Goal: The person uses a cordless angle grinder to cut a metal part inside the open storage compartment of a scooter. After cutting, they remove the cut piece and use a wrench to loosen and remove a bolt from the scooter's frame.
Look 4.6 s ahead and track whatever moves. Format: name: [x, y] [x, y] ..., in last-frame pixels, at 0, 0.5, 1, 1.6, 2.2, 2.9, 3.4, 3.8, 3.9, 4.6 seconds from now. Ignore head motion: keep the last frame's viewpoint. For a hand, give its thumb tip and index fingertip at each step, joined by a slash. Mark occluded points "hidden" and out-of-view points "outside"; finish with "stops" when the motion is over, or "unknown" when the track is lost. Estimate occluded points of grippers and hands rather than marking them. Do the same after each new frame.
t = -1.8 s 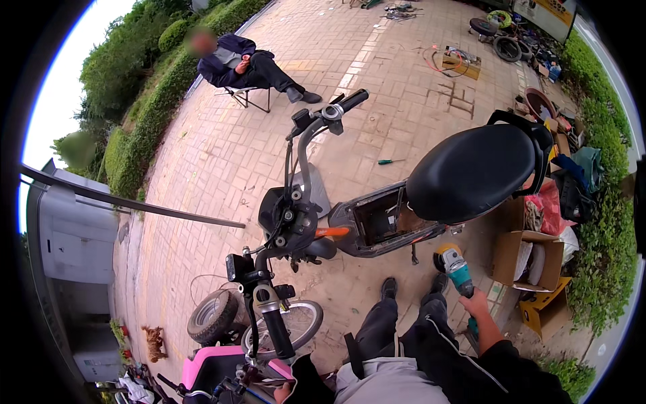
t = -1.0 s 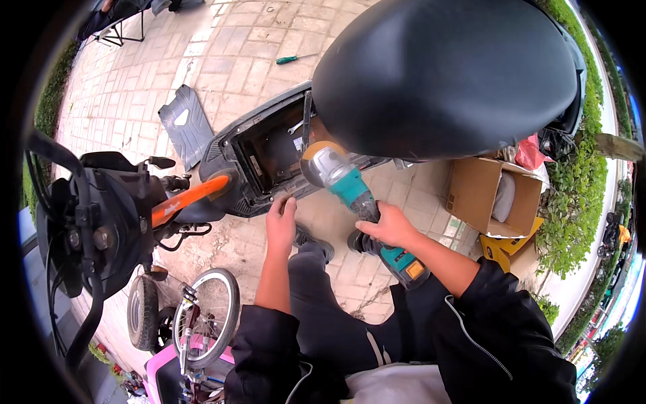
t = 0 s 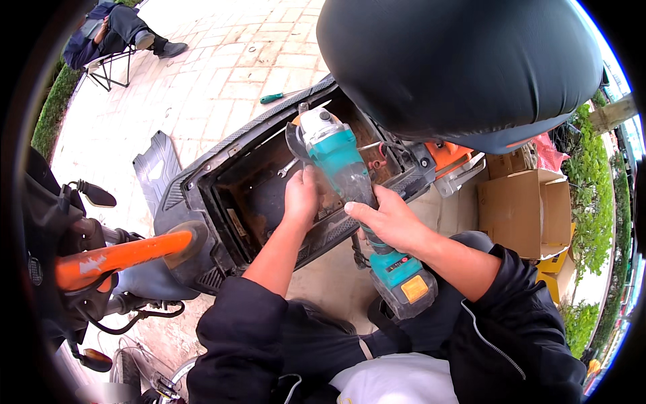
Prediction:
teal cordless angle grinder: [351, 187] [348, 172] [342, 173] [342, 171] [348, 166] [346, 176] [343, 170] stops
grinder battery pack with orange button: [410, 293] [412, 280] [410, 280] [413, 278] [421, 270] [418, 273] [414, 272] stops
left hand: [309, 165]/[318, 178] [305, 167]/[324, 183] [302, 168]/[330, 184] [302, 168]/[331, 185] [304, 163]/[327, 189] [299, 166]/[321, 178] [289, 166]/[309, 167] [302, 166]/[306, 170] [303, 167]/[307, 171] [305, 167]/[312, 172]
right hand: [348, 207]/[354, 206] [351, 205]/[357, 202] [348, 205]/[353, 204] [349, 204]/[352, 190] [356, 200]/[360, 199] [355, 209]/[359, 205] [352, 201]/[356, 200] stops

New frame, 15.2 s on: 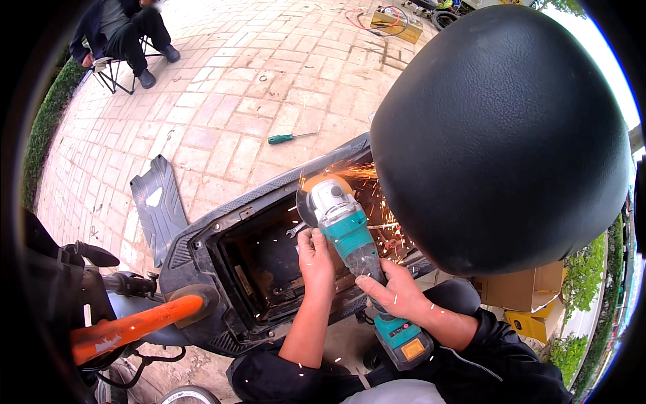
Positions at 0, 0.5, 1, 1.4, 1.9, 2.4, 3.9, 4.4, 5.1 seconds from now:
teal cordless angle grinder: [354, 243] [354, 243] [354, 243] [353, 243] [357, 249] [355, 265] [284, 200] [285, 191] [292, 198]
grinder battery pack with orange button: [409, 348] [409, 348] [409, 348] [408, 349] [415, 353] [418, 362] [313, 316] [312, 320] [311, 324]
left hand: [316, 231]/[321, 230] [316, 230]/[320, 230] [315, 231]/[320, 231] [315, 231]/[319, 230] [316, 236]/[321, 240] [322, 265]/[337, 264] [323, 320]/[277, 289] [328, 342]/[278, 303] [310, 328]/[277, 295]
right hand: [359, 280]/[362, 274] [359, 280]/[362, 274] [359, 280]/[363, 275] [358, 280]/[363, 276] [363, 287]/[369, 281] [365, 305]/[368, 293] [270, 250]/[273, 225] [267, 242]/[274, 217] [273, 248]/[278, 225]

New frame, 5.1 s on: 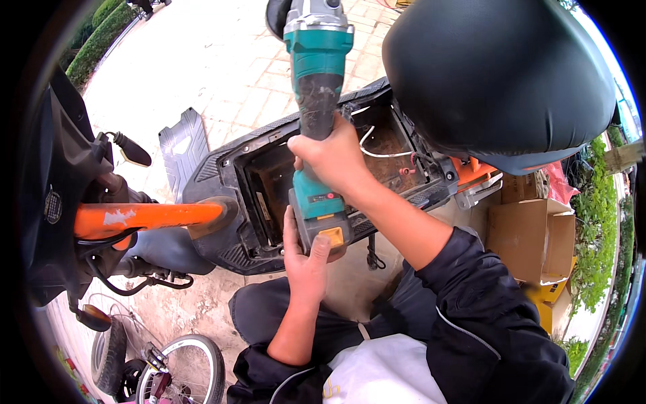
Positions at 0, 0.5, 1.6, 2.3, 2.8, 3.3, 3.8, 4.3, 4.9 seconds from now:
teal cordless angle grinder: [318, 101] [280, 121] [398, 193] [386, 187] [375, 180] [379, 174] [377, 173] [372, 171] [372, 173]
grinder battery pack with orange button: [323, 228] [320, 242] [426, 301] [414, 295] [405, 287] [407, 282] [403, 282] stops
black metal bar: [342, 130] [342, 130] [325, 140] [325, 144] [321, 152] [326, 156] stops
left hand: [322, 232]/[293, 208] [337, 254]/[285, 224] [321, 165]/[314, 173] [317, 165]/[313, 175] [326, 158]/[323, 178] [341, 158]/[327, 184] stops
right hand: [297, 140]/[303, 127] [273, 172]/[278, 162] [391, 229]/[393, 233] [377, 224]/[380, 228] [379, 192]/[373, 222] [381, 186]/[378, 218] [381, 188]/[379, 217] [375, 189]/[374, 218] [373, 191]/[371, 215]

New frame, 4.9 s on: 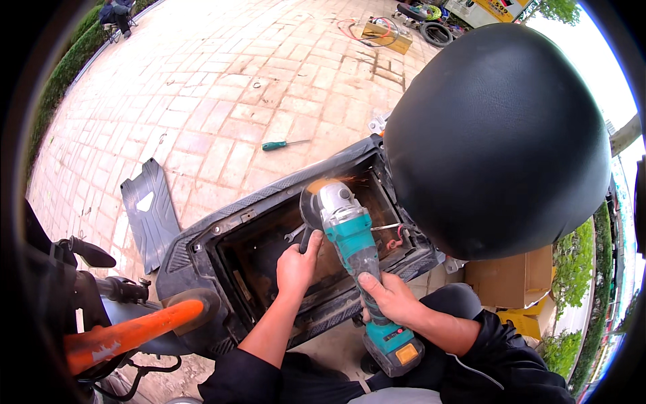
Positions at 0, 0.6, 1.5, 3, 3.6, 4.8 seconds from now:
grinder battery pack with orange button: [398, 355] [398, 354] [406, 357] [412, 355] [402, 355] [405, 354]
black metal bar: [306, 237] [305, 237] [305, 244] [303, 233] [314, 247] [312, 249]
left hand: [319, 233]/[309, 260] [318, 231]/[308, 261] [319, 239]/[309, 263] [304, 241]/[307, 256] [325, 243]/[322, 261] [322, 243]/[321, 260]

